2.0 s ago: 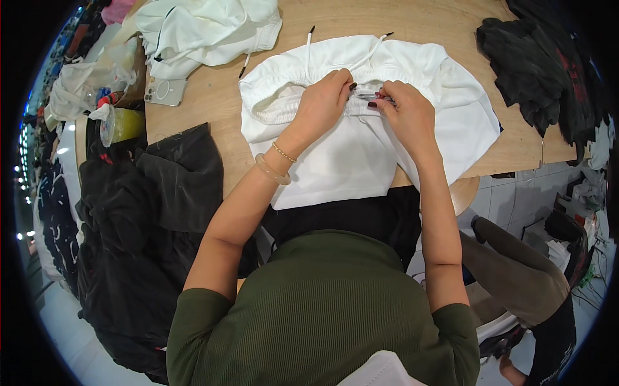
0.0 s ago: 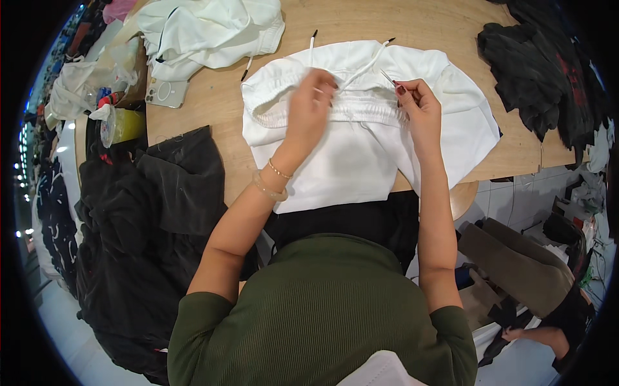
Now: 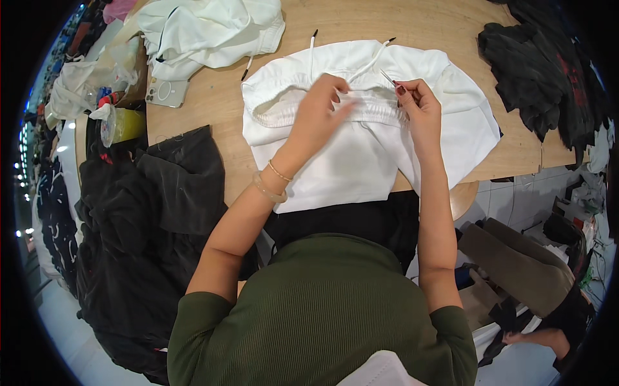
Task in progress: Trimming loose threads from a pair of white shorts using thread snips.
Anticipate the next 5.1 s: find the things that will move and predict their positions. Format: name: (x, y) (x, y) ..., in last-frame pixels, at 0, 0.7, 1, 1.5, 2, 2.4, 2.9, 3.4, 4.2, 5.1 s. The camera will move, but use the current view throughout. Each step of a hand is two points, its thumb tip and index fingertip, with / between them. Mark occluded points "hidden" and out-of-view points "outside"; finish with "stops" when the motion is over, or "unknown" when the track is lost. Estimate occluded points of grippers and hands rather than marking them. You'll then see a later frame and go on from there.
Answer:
red-handled thread snips: (396, 84) (393, 88) (389, 92) (392, 93) (388, 94) (391, 110) (378, 115) (377, 118) (367, 115) (397, 101)
left hand: (337, 95)/(335, 89) (332, 94)/(332, 91) (339, 98)/(336, 92) (346, 109)/(345, 103) (343, 109)/(343, 104) (348, 111)/(348, 108) (348, 105)/(350, 104) (342, 124)/(340, 118) (339, 125)/(332, 108) (342, 115)/(342, 101)
right hand: (396, 90)/(395, 89) (394, 93)/(393, 92) (393, 97)/(392, 95) (394, 99)/(394, 96) (392, 101)/(392, 97) (388, 118)/(396, 110) (376, 120)/(384, 116) (376, 125)/(385, 117) (362, 125)/(374, 117) (398, 107)/(398, 103)

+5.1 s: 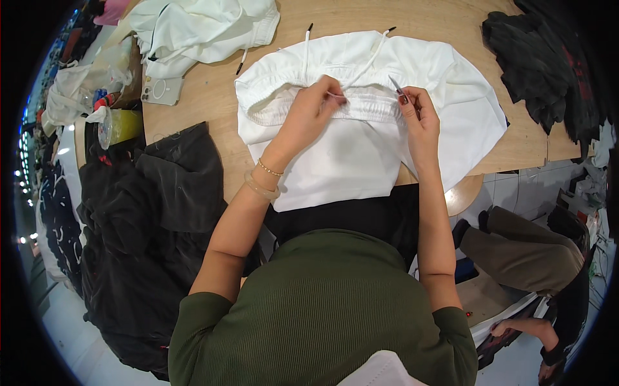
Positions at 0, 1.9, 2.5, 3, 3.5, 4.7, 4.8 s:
red-handled thread snips: (399, 92) (368, 110) (373, 108) (372, 108) (366, 108) (398, 95) (400, 104)
left hand: (342, 107)/(342, 93) (342, 101)/(339, 99) (340, 96)/(338, 95) (341, 95)/(338, 95) (342, 95)/(338, 94) (349, 112)/(350, 107) (350, 111)/(351, 107)
right hand: (401, 99)/(401, 94) (365, 116)/(375, 111) (375, 114)/(384, 110) (374, 115)/(383, 109) (368, 113)/(375, 108) (396, 102)/(401, 97) (397, 109)/(402, 102)

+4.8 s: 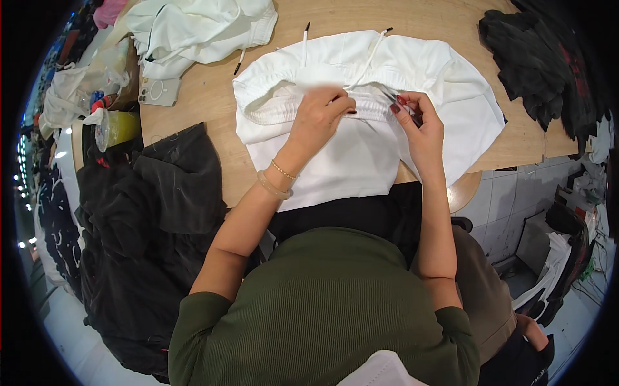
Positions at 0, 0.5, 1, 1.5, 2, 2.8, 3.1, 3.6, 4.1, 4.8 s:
red-handled thread snips: (399, 102) (394, 114) (382, 115) (383, 110) (380, 103) (367, 108) (386, 89) (392, 87) (383, 90) (401, 93)
left hand: (350, 110)/(350, 106) (347, 108)/(348, 105) (347, 94)/(346, 94) (346, 94)/(347, 95) (329, 81)/(329, 80) (338, 120)/(341, 96) (342, 117)/(343, 101) (311, 83)/(315, 83) (298, 124)/(312, 130) (321, 108)/(328, 107)
right hand: (396, 108)/(401, 101) (391, 119)/(399, 110) (380, 118)/(389, 114) (382, 113)/(390, 108) (379, 109)/(386, 103) (363, 116)/(371, 103) (383, 97)/(386, 90) (393, 92)/(391, 88) (361, 100)/(357, 95) (381, 90)/(380, 88)

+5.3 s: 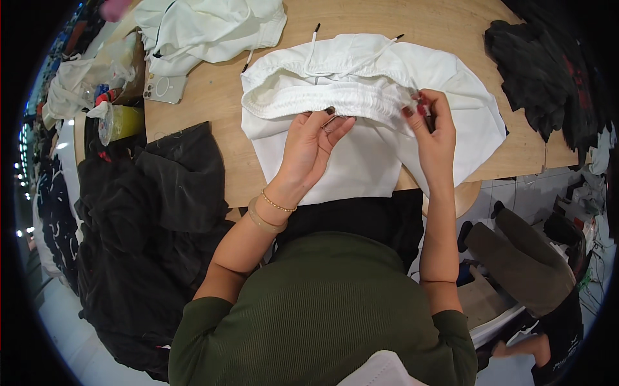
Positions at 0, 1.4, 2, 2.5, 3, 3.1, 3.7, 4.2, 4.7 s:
red-handled thread snips: (424, 110) (425, 100) (430, 97) (395, 118) (402, 119) (431, 98) (410, 120) (437, 113) (441, 106)
left hand: (326, 111)/(335, 110) (334, 112)/(345, 111) (330, 109)/(334, 106) (331, 109)/(340, 107) (334, 111)/(344, 112) (335, 110)/(345, 111) (336, 115)/(343, 114) (339, 113)/(348, 115) (341, 116)/(349, 116)
right hand: (405, 109)/(415, 97) (407, 103)/(413, 83) (427, 92)/(429, 84) (390, 129)/(401, 107) (386, 120)/(397, 99) (403, 113)/(410, 94) (406, 108)/(402, 101) (426, 112)/(430, 105) unknown

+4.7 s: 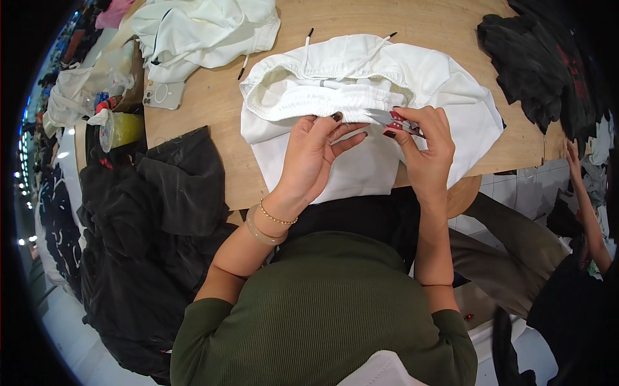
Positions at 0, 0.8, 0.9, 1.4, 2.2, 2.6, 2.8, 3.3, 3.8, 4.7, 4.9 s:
white drawstring shorts: (368, 118) (374, 115) (375, 114) (368, 118) (366, 120) (360, 120) (359, 120) (360, 118) (364, 117) (374, 103) (370, 108)
red-handled thread snips: (434, 101) (440, 90) (419, 109) (445, 92) (402, 94) (359, 95) (356, 95) (365, 86) (400, 76) (333, 130) (418, 114)
left hand: (335, 115)/(343, 115) (331, 109)/(340, 106) (330, 108)/(339, 103) (315, 118)/(310, 128) (326, 83)/(329, 86) (329, 77)/(329, 79) (330, 76)/(329, 80) (318, 72)/(316, 69) (320, 129)/(330, 124) (258, 58)/(337, 64) (268, 57)/(340, 62)

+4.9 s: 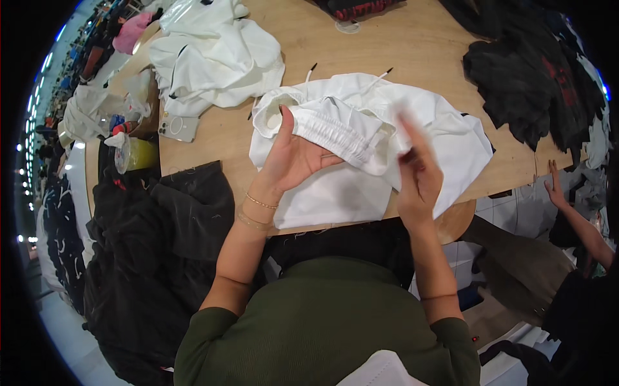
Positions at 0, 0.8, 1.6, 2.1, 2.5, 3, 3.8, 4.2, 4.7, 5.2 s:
red-handled thread snips: (406, 150) (380, 158) (396, 165) (414, 156) (405, 147) (396, 151) (458, 130) (401, 156) (449, 142) (440, 144)
left hand: (278, 101)/(339, 106) (349, 137)/(360, 144) (363, 140)/(378, 146) (354, 134)/(368, 133) (359, 134)/(374, 142) (361, 134)/(372, 142) (345, 162)/(355, 161) (275, 126)/(266, 116) (244, 123)/(254, 117) (240, 132)/(253, 127)
right hand: (377, 174)/(363, 146) (379, 153)/(375, 140) (391, 154)/(390, 143) (406, 157)/(415, 139) (395, 156)/(407, 136) (392, 159)/(403, 139) (451, 116)/(444, 124) (401, 153)/(411, 142) (434, 147)/(434, 142) (428, 145)/(426, 140)

